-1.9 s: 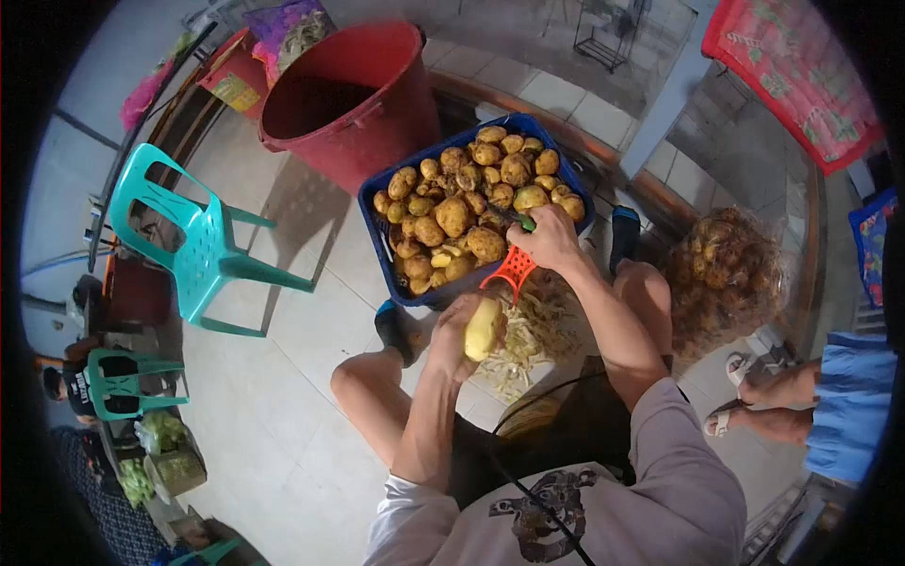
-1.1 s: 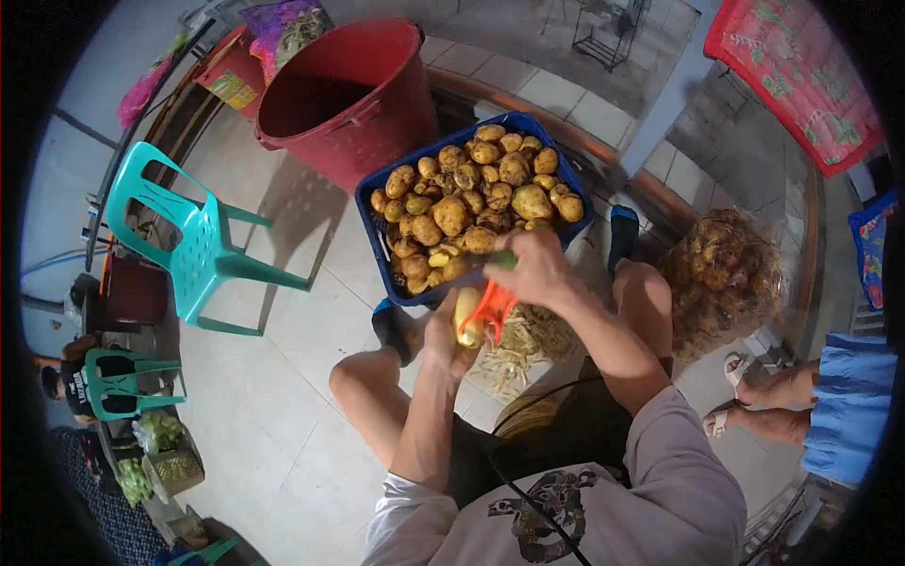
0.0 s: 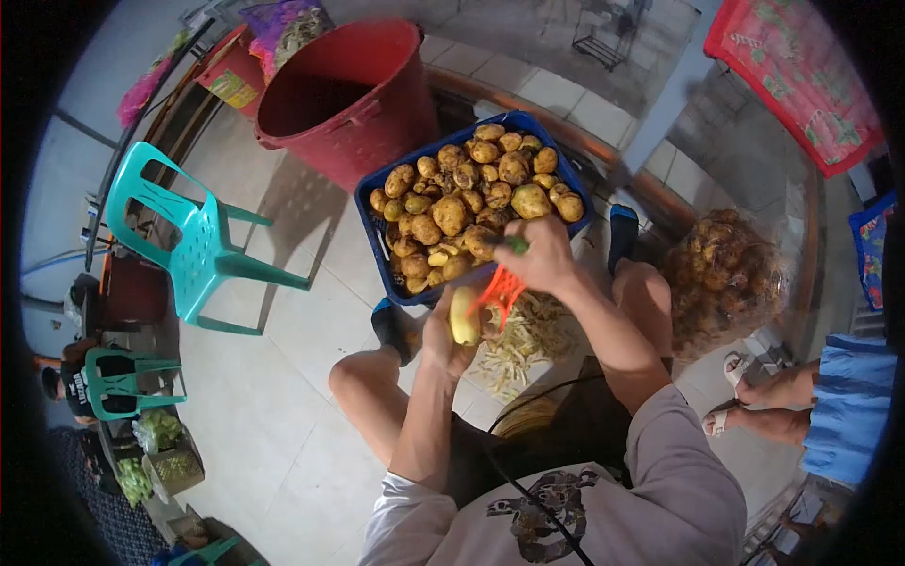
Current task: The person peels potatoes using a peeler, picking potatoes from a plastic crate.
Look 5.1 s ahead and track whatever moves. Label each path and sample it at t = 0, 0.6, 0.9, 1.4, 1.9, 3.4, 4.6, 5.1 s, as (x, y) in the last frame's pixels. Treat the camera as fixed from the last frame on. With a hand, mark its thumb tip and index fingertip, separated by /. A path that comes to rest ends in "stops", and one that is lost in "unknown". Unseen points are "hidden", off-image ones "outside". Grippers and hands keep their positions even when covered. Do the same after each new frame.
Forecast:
peeled potato: (465, 316) (469, 307) (480, 326) (481, 331) (471, 315) (482, 326) (478, 324) (434, 304)
orange peeler: (501, 291) (490, 313) (518, 255) (501, 289) (490, 319) (515, 263) (503, 281) (500, 315)
green-handled knife: (511, 243) (492, 272) (538, 202) (505, 248) (487, 289) (529, 218) (509, 240) (489, 268)
left hand: (447, 287)/(472, 287) (448, 286)/(478, 286) (467, 291)/(495, 297) (465, 291)/(489, 295) (452, 287)/(480, 287) (469, 293)/(489, 296) (460, 286)/(484, 292) (409, 287)/(424, 283)
right hand: (497, 252)/(508, 242) (488, 273)/(501, 261) (523, 210)/(534, 217) (503, 251)/(511, 242) (493, 285)/(498, 265) (516, 228)/(530, 221) (504, 241)/(517, 234) (488, 274)/(508, 271)

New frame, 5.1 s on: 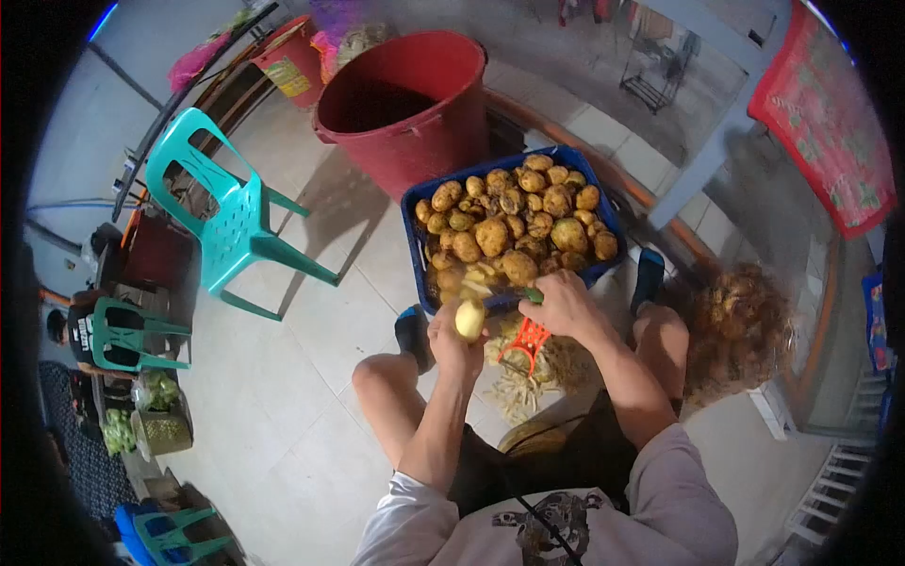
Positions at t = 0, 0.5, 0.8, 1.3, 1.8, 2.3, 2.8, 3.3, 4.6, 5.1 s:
peeled potato: (470, 320) (468, 316) (474, 342) (517, 349) (520, 356) (519, 351) (509, 354) (515, 342) (526, 350) (516, 350)
orange peeler: (529, 340) (534, 307) (542, 320) (548, 322) (554, 317) (564, 299) (564, 303) (558, 311) (559, 308) (564, 299)
green-handled knife: (526, 294) (536, 257) (557, 266) (567, 273) (566, 268) (580, 249) (580, 253) (574, 257) (573, 259) (584, 249)
left hand: (448, 300)/(463, 299) (453, 291)/(467, 298) (453, 319)/(467, 325) (505, 325)/(518, 331) (504, 331)/(514, 341) (507, 327)/(517, 333) (490, 319)/(501, 313) (495, 317)/(514, 327) (509, 324)/(521, 335) (497, 326)/(508, 324)
right hand: (524, 300)/(542, 300) (530, 259)/(552, 269) (541, 272)/(552, 280) (553, 277)/(566, 283) (555, 274)/(570, 276) (567, 259)/(583, 270) (568, 256)/(585, 272) (565, 261)/(579, 272) (564, 265)/(578, 272) (569, 256)/(583, 267)

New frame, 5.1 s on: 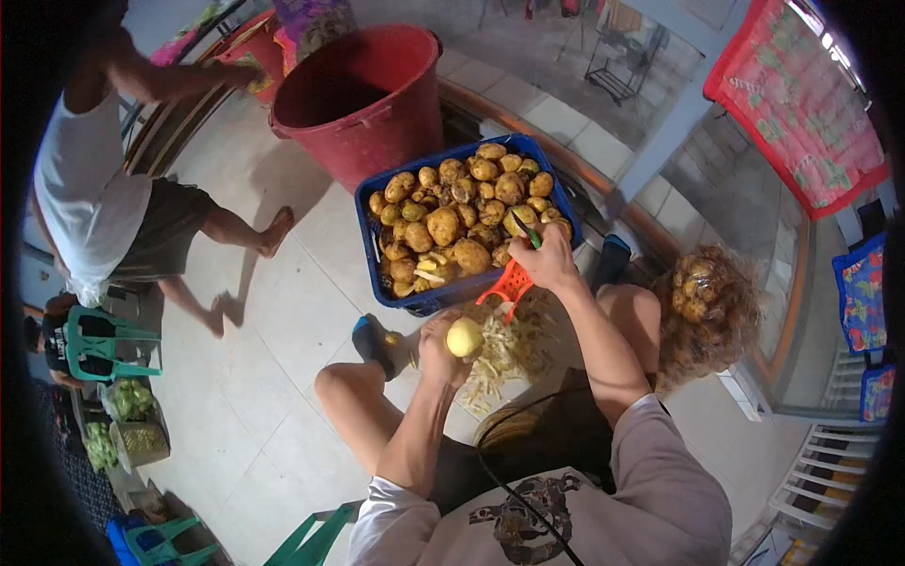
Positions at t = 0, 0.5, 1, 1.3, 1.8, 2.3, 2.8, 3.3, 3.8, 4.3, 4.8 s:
peeled potato: (464, 337) (463, 334) (440, 303) (469, 311) (469, 311) (469, 314) (473, 318) (474, 326) (479, 336) (482, 337) (456, 308)
orange peeler: (511, 284) (512, 288) (506, 335) (509, 345) (510, 370) (508, 375) (498, 373) (551, 382) (551, 390) (551, 389) (525, 365)
green-handled knife: (529, 233) (524, 239) (495, 291) (499, 299) (493, 327) (496, 328) (490, 326) (513, 328) (505, 344) (502, 348) (517, 312)
left hand: (443, 313)/(455, 311) (434, 310)/(450, 302) (454, 312)/(432, 292) (474, 335)/(460, 301) (492, 338)/(473, 290) (496, 336)/(472, 288) (498, 339)/(474, 289) (485, 352)/(484, 297) (494, 366)/(492, 305) (491, 365)/(499, 309) (475, 331)/(461, 279)
right hand: (513, 240)/(529, 252) (515, 244)/(530, 253) (496, 299)/(514, 293) (504, 313)/(513, 300) (504, 343)/(513, 326) (508, 346)/(521, 330) (502, 349)/(512, 324) (505, 361)/(514, 360) (500, 376)/(506, 372) (498, 377)/(505, 376) (513, 329)/(528, 328)

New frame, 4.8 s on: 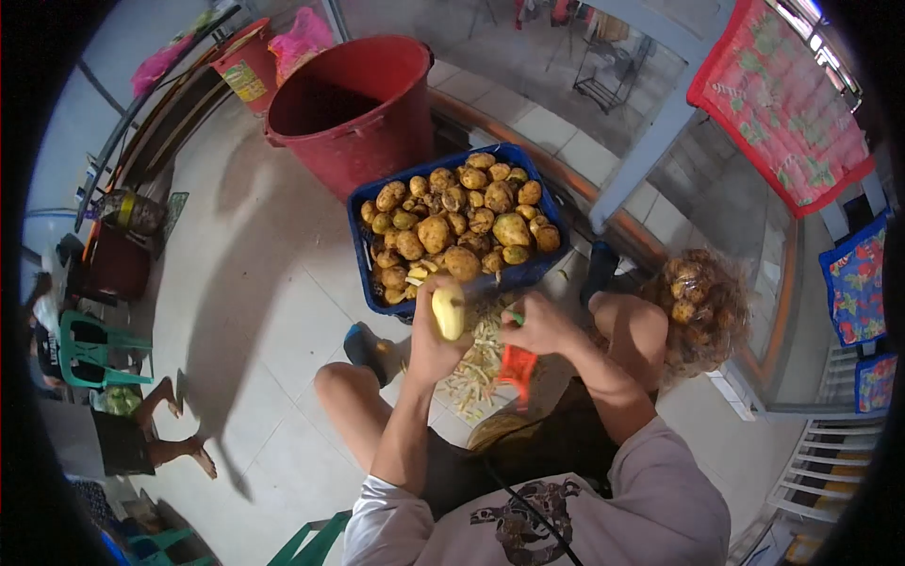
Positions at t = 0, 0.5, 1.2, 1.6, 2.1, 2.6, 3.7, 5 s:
peeled potato: (448, 311) (451, 306) (440, 308) (434, 289) (327, 119) hidden hidden hidden
orange peeler: (516, 366) (487, 371) (525, 377) (527, 363) (517, 323) (502, 306) (486, 245) (464, 230)
green-handled knife: (508, 316) (479, 328) (508, 313) (515, 300) (510, 269) (501, 261) (487, 212) (470, 200)
large red bucket: (355, 113) (355, 113) (355, 113) (355, 113) (355, 113) (353, 105) (336, 108) (313, 103)
left hand: (467, 333)/(452, 283) (483, 330)/(449, 280) (463, 329)/(445, 280) (441, 291)/(443, 274) (320, 113)/(327, 114) (344, 120)/(348, 126) (333, 111)/(324, 121) (303, 89)/(304, 96)
right hand: (503, 332)/(518, 331) (491, 340)/(503, 331) (503, 347)/(510, 343) (508, 326)/(522, 326) (502, 291)/(514, 296) (490, 274)/(501, 281) (472, 220)/(480, 225) (450, 208)/(457, 218)

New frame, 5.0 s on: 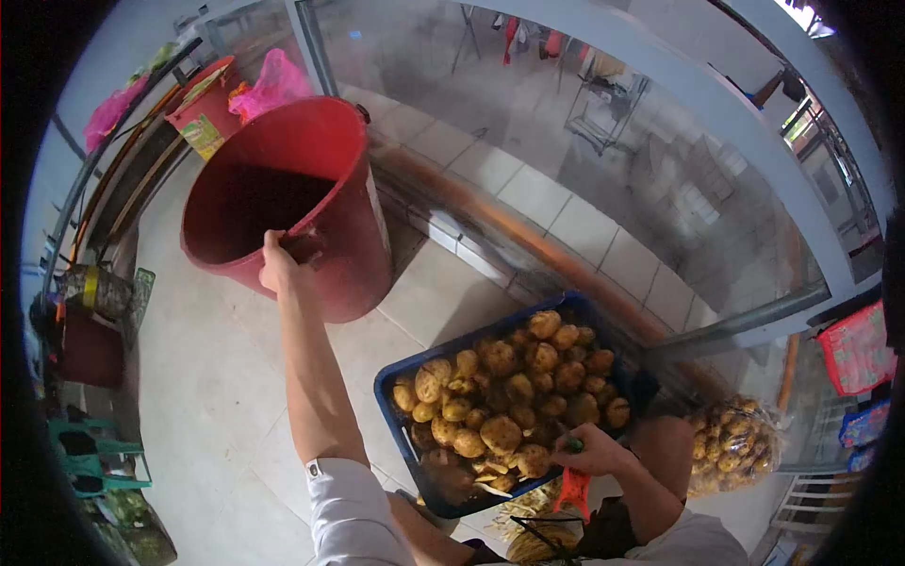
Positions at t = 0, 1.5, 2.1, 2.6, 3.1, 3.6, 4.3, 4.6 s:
orange peeler: (573, 490) (611, 424) (596, 436) (538, 375) (681, 451) (790, 452) (796, 428) (794, 435)
green-handled knife: (571, 443) hidden (622, 414) (554, 390) (707, 425) (818, 449) (824, 420) (823, 426)
blue crate of potatoes: (506, 403) (509, 399) (504, 396) (454, 362) (463, 372) stops
left hand: (276, 230)/(281, 238) (434, 490)/(431, 488) (438, 489)/(427, 478) (410, 440)/(404, 429) (438, 480)/(426, 474) outside/(477, 563) (517, 548)/(517, 537) (516, 548)/(516, 539)
right hand: (551, 459)/(555, 463) (630, 409)/(633, 410) (619, 408)/(616, 412) (552, 356)/(548, 364) (699, 433)/(699, 412) (815, 452)/(827, 438) (816, 426)/(830, 406) (815, 432)/(827, 412)

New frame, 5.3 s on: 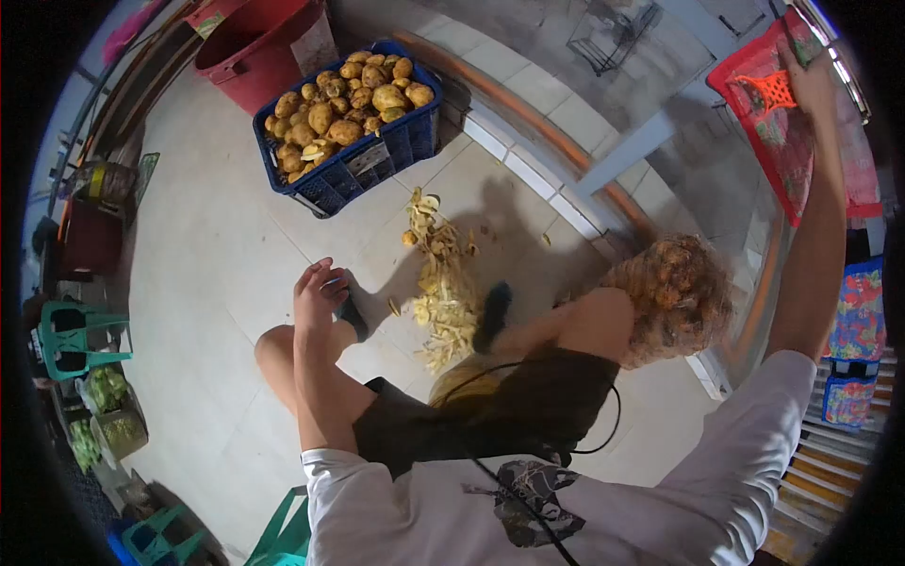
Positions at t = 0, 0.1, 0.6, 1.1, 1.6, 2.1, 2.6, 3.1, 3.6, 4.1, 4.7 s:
orange peeler: (768, 92) (770, 90) (762, 80) (767, 83) (771, 87) (767, 79) (766, 84) (765, 83) (767, 84) (768, 86) (791, 118)
green-handled knife: (797, 48) (798, 45) (794, 42) (795, 43) (797, 45) (795, 43) (796, 46) (794, 43) (795, 44) (797, 43) (820, 76)
left hand: (322, 265)/(329, 261) (325, 268)/(332, 263) (313, 291)/(322, 284) (352, 259)/(365, 251) (309, 280)/(323, 269) (280, 327)/(289, 312) (327, 254)/(344, 243) (315, 276)/(328, 264) (309, 281)/(321, 273) (357, 291)/(368, 282) (467, 394)/(463, 386)

